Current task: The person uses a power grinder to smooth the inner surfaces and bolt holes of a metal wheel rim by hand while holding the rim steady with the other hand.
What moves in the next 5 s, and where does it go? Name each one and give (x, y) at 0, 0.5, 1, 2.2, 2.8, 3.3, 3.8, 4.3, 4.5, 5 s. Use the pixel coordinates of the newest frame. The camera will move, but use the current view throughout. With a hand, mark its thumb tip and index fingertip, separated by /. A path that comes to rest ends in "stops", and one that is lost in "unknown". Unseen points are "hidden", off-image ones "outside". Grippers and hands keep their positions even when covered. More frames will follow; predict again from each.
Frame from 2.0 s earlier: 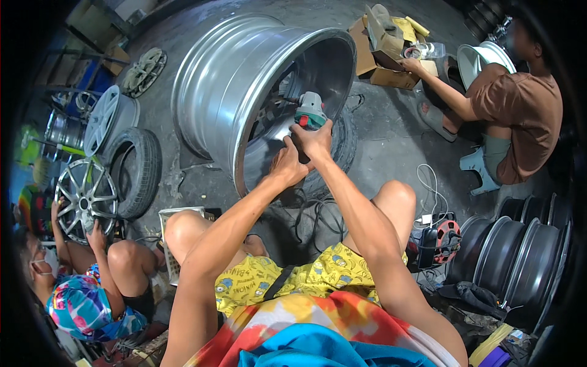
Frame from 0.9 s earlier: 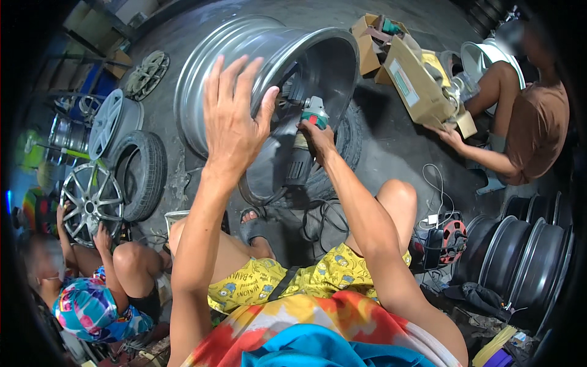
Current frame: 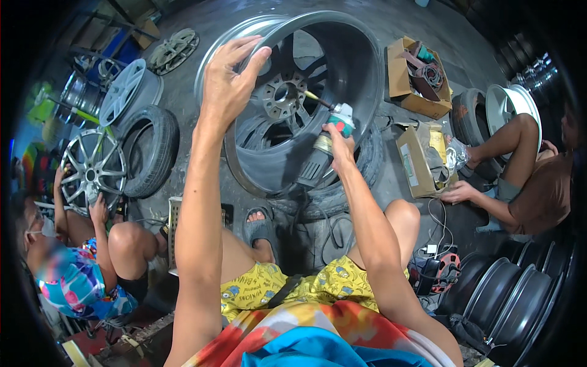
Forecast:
teal and gray power grinder: (327, 142) (332, 144) (330, 147) (332, 132) (329, 129) (329, 132) (337, 130) (328, 148) (322, 157) (318, 154)
left hand: (267, 50)/(262, 36) (265, 50)/(258, 36) (265, 49)/(258, 36) (274, 54)/(267, 41) (275, 55)/(269, 42) (281, 60)/(275, 46) (282, 62)/(276, 47) (269, 54)/(264, 40) (262, 51)/(257, 39) (269, 54)/(265, 40)
right hand: (327, 125)/(331, 127) (326, 127)/(338, 128) (323, 132)/(334, 134) (317, 126)/(348, 114) (313, 125)/(344, 111) (310, 129)/(342, 117) (320, 125)/(351, 110) (323, 132)/(325, 135) (315, 142)/(315, 145) (310, 140)/(328, 137)

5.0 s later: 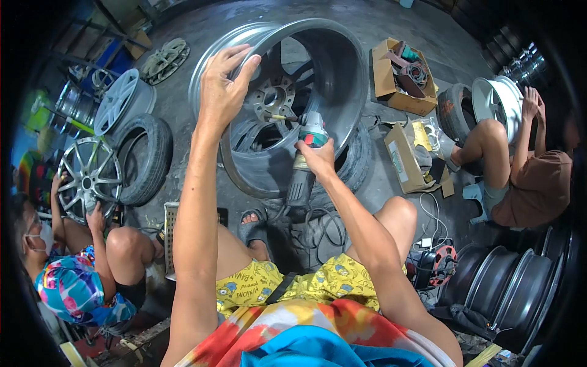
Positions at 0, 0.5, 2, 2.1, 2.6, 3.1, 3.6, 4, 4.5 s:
teal and gray power grinder: (307, 154) (318, 149) (342, 168) (343, 172) (344, 177) (348, 164) (325, 148) (316, 137) (309, 134)
large silver wheel rim: (280, 106) (278, 105) (293, 115) (293, 115) (283, 113) (290, 110) (305, 110) (292, 110) (275, 106)
left hand: (256, 58)/(253, 46) (252, 58)/(248, 47) (240, 87)/(235, 80) (207, 101)/(202, 97) (204, 138)/(212, 142) (211, 75)/(210, 94) (263, 74)/(256, 58) (288, 74)/(281, 56) (258, 65)/(250, 48)
right hand: (299, 141)/(316, 138) (305, 141)/(333, 131) (339, 156)/(336, 159) (338, 161)/(336, 163) (338, 166)/(342, 167) (342, 153)/(346, 151) (320, 137)/(330, 136) (304, 132)/(332, 122) (297, 132)/(324, 117)

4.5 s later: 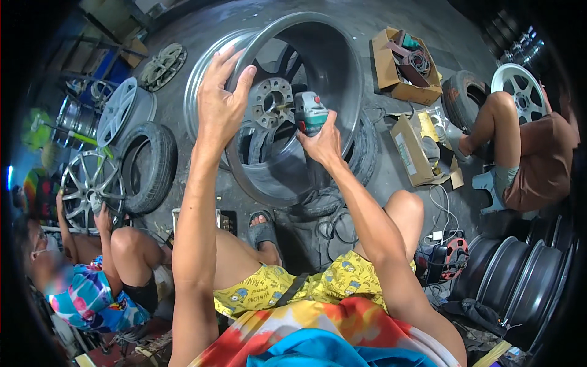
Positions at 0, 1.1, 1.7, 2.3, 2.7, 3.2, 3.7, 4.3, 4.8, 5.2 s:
teal and gray power grinder: (313, 131) (315, 126) (316, 129) (319, 130) (320, 127) (324, 130) (322, 134) (324, 142) (327, 146) (326, 150)
large silver wheel rim: (275, 106) (282, 111) (281, 113) (281, 116) (284, 117) (285, 117) (276, 113) stops
left hand: (253, 66)/(243, 49) (270, 74)/(261, 53) (273, 73)/(263, 52) (282, 80)/(272, 57) (286, 81)/(278, 59) (286, 81)/(277, 57) (260, 69)/(251, 49) (251, 66)/(241, 48) stops
right hand: (300, 130)/(327, 113) (302, 129)/(328, 106) (303, 131)/(329, 114) (306, 132)/(333, 116) (309, 130)/(337, 112) (310, 130)/(338, 115) (308, 131)/(334, 114) (316, 129)/(332, 123) (319, 132)/(320, 133) (318, 136)/(319, 138)

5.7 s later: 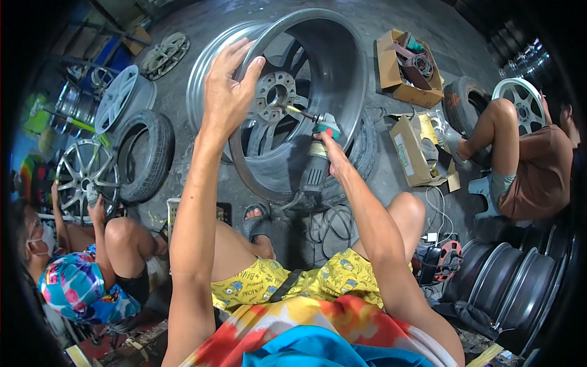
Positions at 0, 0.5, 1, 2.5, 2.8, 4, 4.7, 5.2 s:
teal and gray power grinder: (320, 149) (323, 149) (322, 151) (319, 155) (325, 146) (329, 140) (321, 157) (322, 163)
large silver wheel rim: (279, 103) (281, 104) (282, 105) hidden (280, 106) (295, 109) (284, 103) (285, 106)
right hand: (316, 132)/(314, 138) (319, 133)/(316, 137) (319, 134)/(316, 137) (315, 139)/(310, 144) (319, 129)/(318, 134) (319, 133)/(341, 129) (318, 142)/(313, 148) (319, 147)/(314, 153)

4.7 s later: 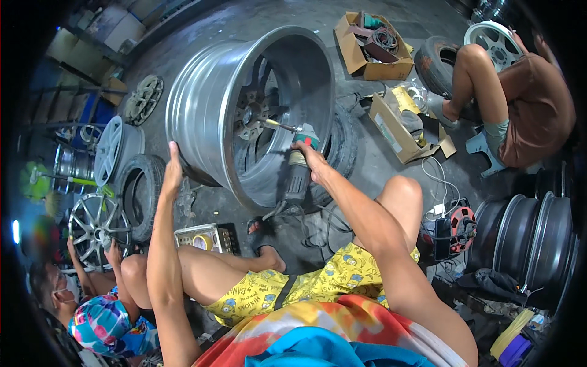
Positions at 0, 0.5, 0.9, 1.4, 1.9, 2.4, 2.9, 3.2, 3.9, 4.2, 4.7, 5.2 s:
teal and gray power grinder: (300, 158) (302, 164) (301, 161) (303, 141) (311, 143) (309, 143) (284, 126) (281, 131) (284, 129) (283, 131) (283, 132) (287, 127)
left hand: (173, 141)/(182, 148) (172, 150)/(187, 157) (174, 156)/(194, 157) (175, 155)/(194, 154) (173, 130)/(189, 144) (168, 98)/(171, 122) (161, 106)/(159, 120) (161, 108)/(164, 124) stops
right hand: (292, 145)/(291, 152) (294, 149)/(292, 157) (292, 147)/(292, 155) (288, 137)/(318, 128) (301, 136)/(317, 133) (298, 131)/(312, 130) (270, 127)/(293, 106) (267, 135)/(287, 112) (269, 132)/(292, 113) (269, 134)/(292, 115) (270, 135)/(293, 115) (273, 131)/(297, 109)

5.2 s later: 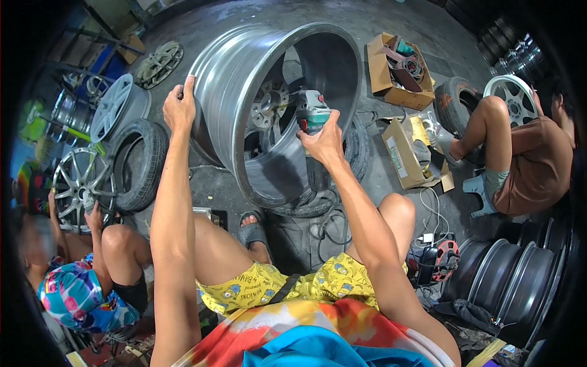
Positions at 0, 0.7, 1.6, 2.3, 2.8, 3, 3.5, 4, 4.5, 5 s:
teal and gray power grinder: (314, 129) (308, 133) (306, 128) (318, 139) (320, 143) stops
right hand: (298, 129)/(327, 115) (294, 133)/(321, 119) (294, 132)/(317, 110) (310, 125)/(319, 123) (313, 129)/(315, 130) (312, 130)/(314, 131) (312, 132)/(313, 134) (314, 131)/(315, 133) (315, 130)/(318, 131) (313, 133)/(323, 132)

